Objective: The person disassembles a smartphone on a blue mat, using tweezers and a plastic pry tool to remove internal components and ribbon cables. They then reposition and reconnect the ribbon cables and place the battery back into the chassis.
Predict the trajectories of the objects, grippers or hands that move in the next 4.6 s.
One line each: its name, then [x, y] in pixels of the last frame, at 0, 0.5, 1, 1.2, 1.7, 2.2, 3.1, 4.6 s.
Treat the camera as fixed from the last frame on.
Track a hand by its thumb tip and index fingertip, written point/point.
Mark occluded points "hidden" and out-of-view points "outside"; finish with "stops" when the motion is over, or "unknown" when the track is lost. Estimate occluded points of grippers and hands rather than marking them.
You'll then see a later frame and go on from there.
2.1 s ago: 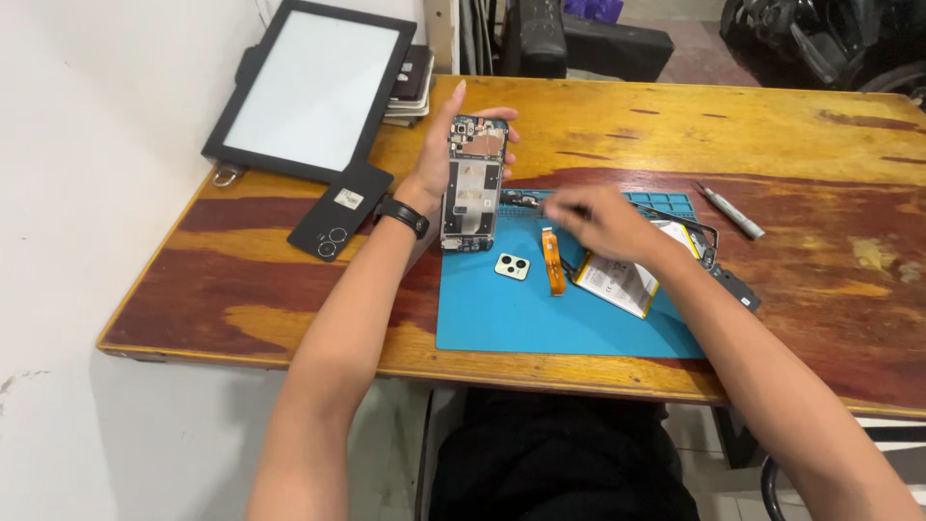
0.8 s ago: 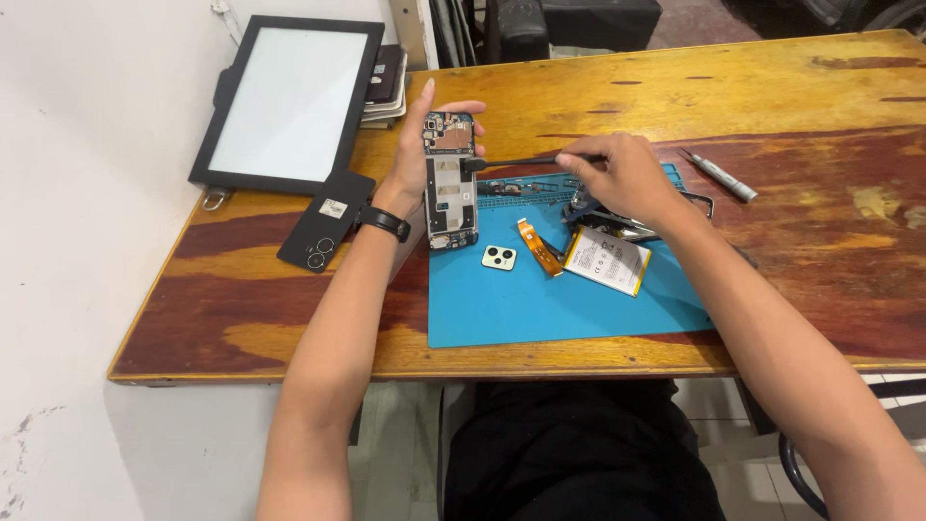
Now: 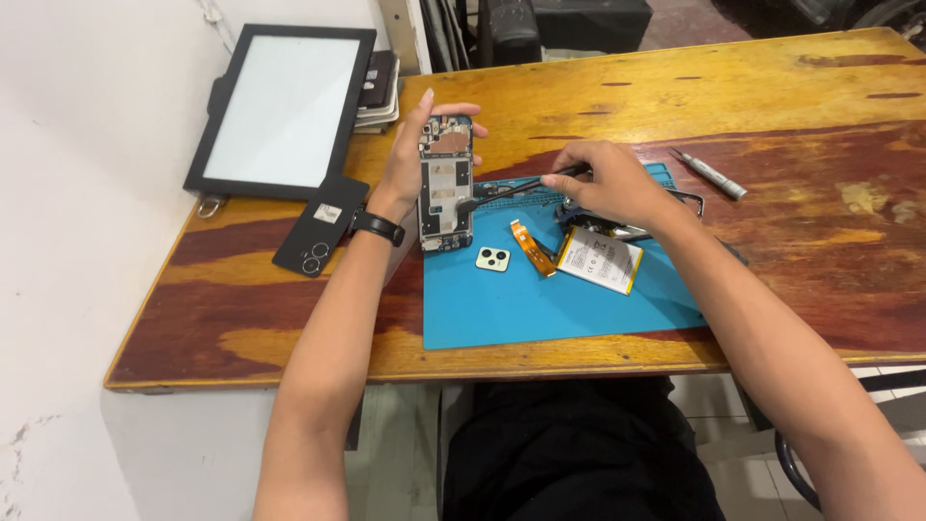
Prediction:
black cleaning brush: [524, 188] [510, 207] [531, 202] [502, 209] [504, 207] [500, 208] [502, 199] [499, 184]
right hand: [546, 184]/[554, 179] [527, 203]/[544, 194] [549, 201]/[575, 203] [525, 204]/[551, 208] [523, 204]/[553, 204] [520, 206]/[555, 208] [523, 203]/[558, 205] [521, 191]/[558, 208]

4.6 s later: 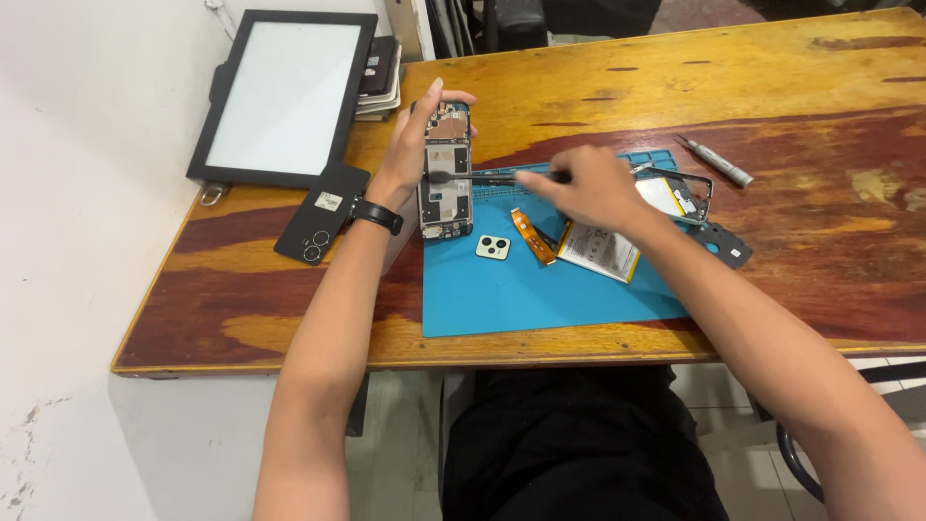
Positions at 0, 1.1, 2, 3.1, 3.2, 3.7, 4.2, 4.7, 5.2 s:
black cleaning brush: [499, 177] [495, 175] [500, 160] [496, 159] [494, 162] [496, 169] [497, 179] [498, 166] [503, 156]
left hand: [434, 88]/[472, 106] [412, 83]/[484, 102] [418, 81]/[482, 105] [413, 85]/[481, 106] [404, 82]/[481, 104] [404, 81]/[483, 102] [410, 80]/[485, 101] [410, 80]/[485, 102] [418, 78]/[485, 102]
right hand: [521, 183]/[558, 201] [516, 180]/[549, 187] [522, 168]/[554, 179] [521, 171]/[552, 185] [517, 170]/[548, 183] [520, 177]/[549, 200] [519, 184]/[550, 195] [520, 171]/[554, 188] [528, 165]/[564, 184]

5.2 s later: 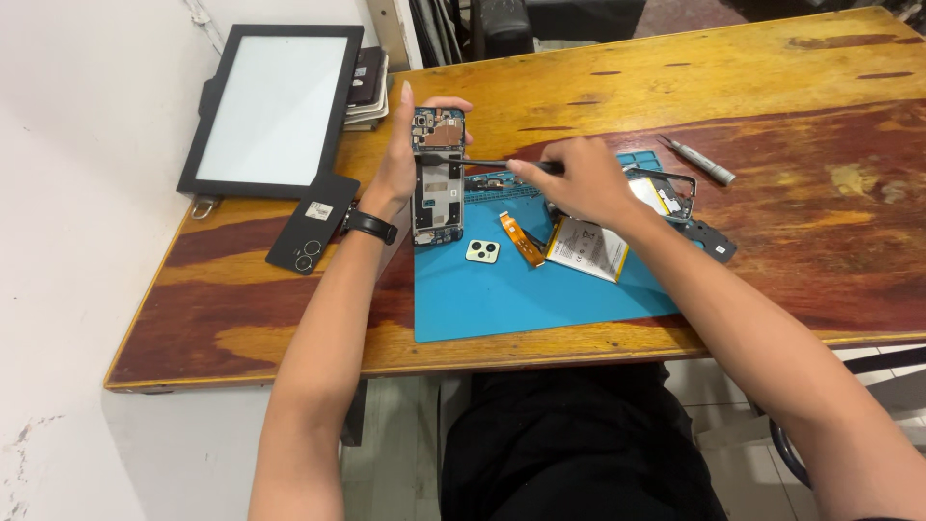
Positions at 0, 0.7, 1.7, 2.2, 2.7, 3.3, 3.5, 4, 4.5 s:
opened smartphone chassis: [437, 175] [436, 175] [434, 177] [434, 175] [441, 173] [437, 160] [436, 157] [460, 170] [450, 152]
black cleaning brush: [489, 164] [513, 182] [514, 178] [508, 156] [504, 160] [515, 141] [514, 147] [523, 169] [521, 170]
left hand: [401, 91]/[469, 111] [403, 92]/[464, 111] [407, 96]/[462, 113] [424, 101]/[464, 109] [463, 146]/[471, 122] [456, 127]/[462, 100] [455, 127]/[459, 96] [486, 151]/[492, 115] [484, 151]/[470, 91]
right hand: [514, 171]/[551, 188] [532, 187]/[564, 194] [533, 181]/[570, 193] [531, 154]/[563, 179] [528, 160]/[552, 168] [535, 145]/[559, 155] [528, 153]/[551, 164] [509, 167]/[526, 184] [507, 173]/[525, 187]

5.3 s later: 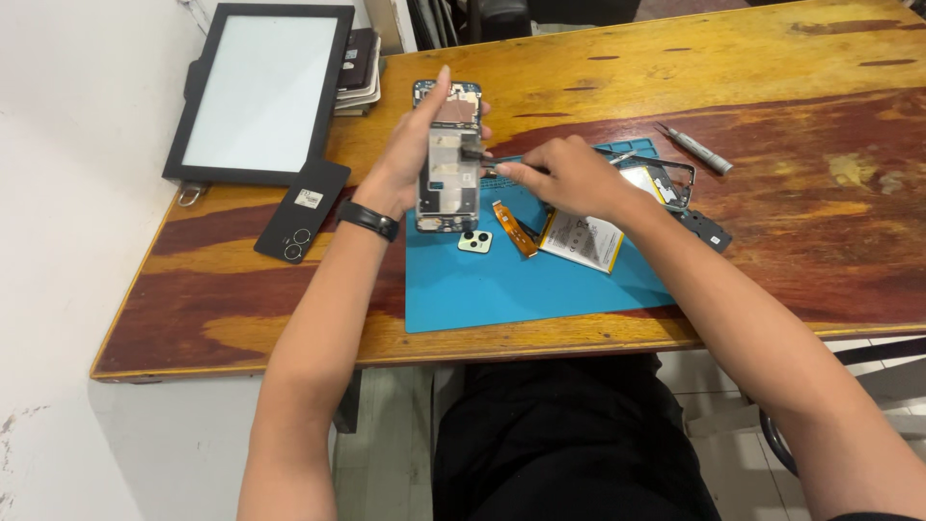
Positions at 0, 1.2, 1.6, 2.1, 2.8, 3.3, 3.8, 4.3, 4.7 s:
opened smartphone chassis: [449, 156] [439, 149] [416, 129] [453, 163] [421, 133] [432, 141] [417, 130] [429, 130] [453, 151]
black cleaning brush: [514, 165] [505, 163] [497, 178] [520, 152] [505, 181] [509, 170] [507, 173] [515, 167] [519, 154]
left hand: [441, 76]/[485, 108] [429, 70]/[472, 94] [378, 48]/[432, 70] [424, 74]/[488, 120] [371, 55]/[438, 78] [386, 58]/[451, 85] [359, 56]/[421, 71] [366, 59]/[434, 73] [410, 72]/[474, 98]
right hand: [503, 173]/[541, 199] [494, 164]/[548, 196] [487, 184]/[544, 209] [505, 148]/[548, 181] [492, 185]/[554, 209] [497, 172]/[543, 204] [495, 174]/[543, 208] [501, 164]/[552, 202] [506, 150]/[551, 187]

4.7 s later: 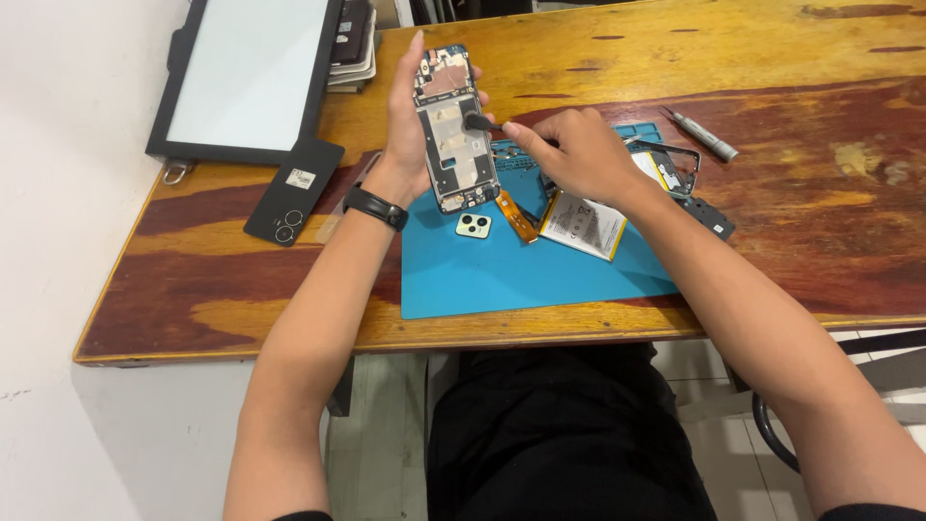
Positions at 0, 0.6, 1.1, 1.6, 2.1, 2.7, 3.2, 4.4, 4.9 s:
opened smartphone chassis: [454, 130] [437, 118] [419, 108] [434, 117] [440, 117] [474, 136] [459, 128] [426, 106] [463, 134]
black cleaning brush: [522, 135] [515, 150] [510, 161] [502, 178] [497, 179] [506, 152] [525, 128] [512, 161] [516, 134]
left hand: [410, 43]/[477, 74] [387, 37]/[453, 61] [353, 34]/[426, 48] [376, 40]/[448, 57] [365, 49]/[451, 56] [402, 72]/[501, 80] [393, 59]/[485, 64] [342, 47]/[441, 46] [396, 58]/[487, 74]
right hand: [509, 130]/[554, 170] [499, 151]/[553, 189] [495, 161]/[556, 194] [487, 181]/[546, 202] [482, 181]/[529, 203] [493, 150]/[533, 184] [514, 123]/[558, 168] [498, 159]/[555, 194] [505, 129]/[551, 181]

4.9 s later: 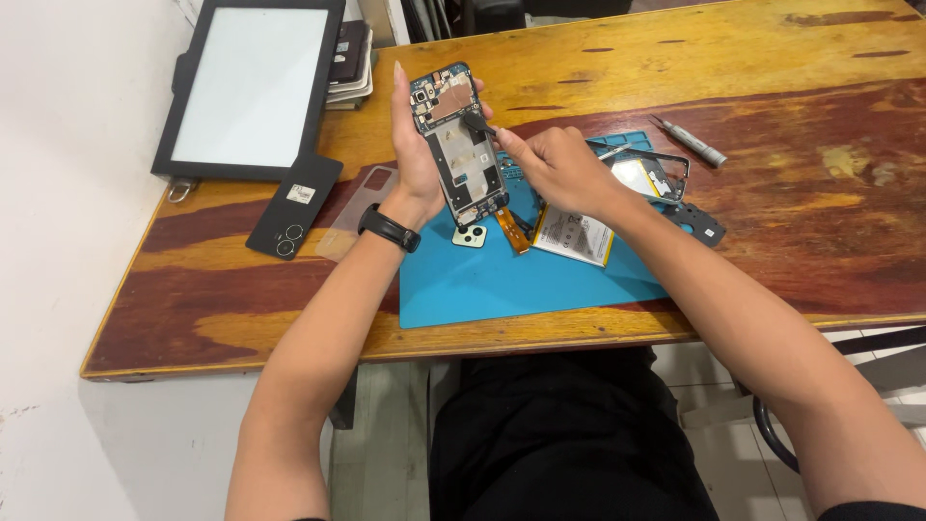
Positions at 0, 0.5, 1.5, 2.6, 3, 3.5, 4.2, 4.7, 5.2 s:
opened smartphone chassis: [459, 145] [439, 130] [421, 121] [466, 151] [411, 114] [420, 115] [469, 145] [418, 114] [468, 153]
black cleaning brush: [511, 143] [502, 163] [498, 176] [501, 153] [496, 170] [487, 181] [496, 159] [488, 181] [491, 161]
left hand: [392, 73]/[481, 86] [361, 65]/[456, 69] [342, 64]/[436, 62] [401, 79]/[485, 95] [317, 64]/[408, 50] [330, 66]/[422, 57] [404, 78]/[486, 90] [327, 67]/[418, 57] [406, 86]/[484, 97]
right hand: [500, 139]/[546, 188] [490, 160]/[549, 195] [482, 175]/[541, 207] [487, 149]/[529, 192] [481, 166]/[536, 204] [471, 179]/[520, 211] [484, 156]/[526, 200] [474, 180]/[533, 212] [480, 159]/[520, 196]

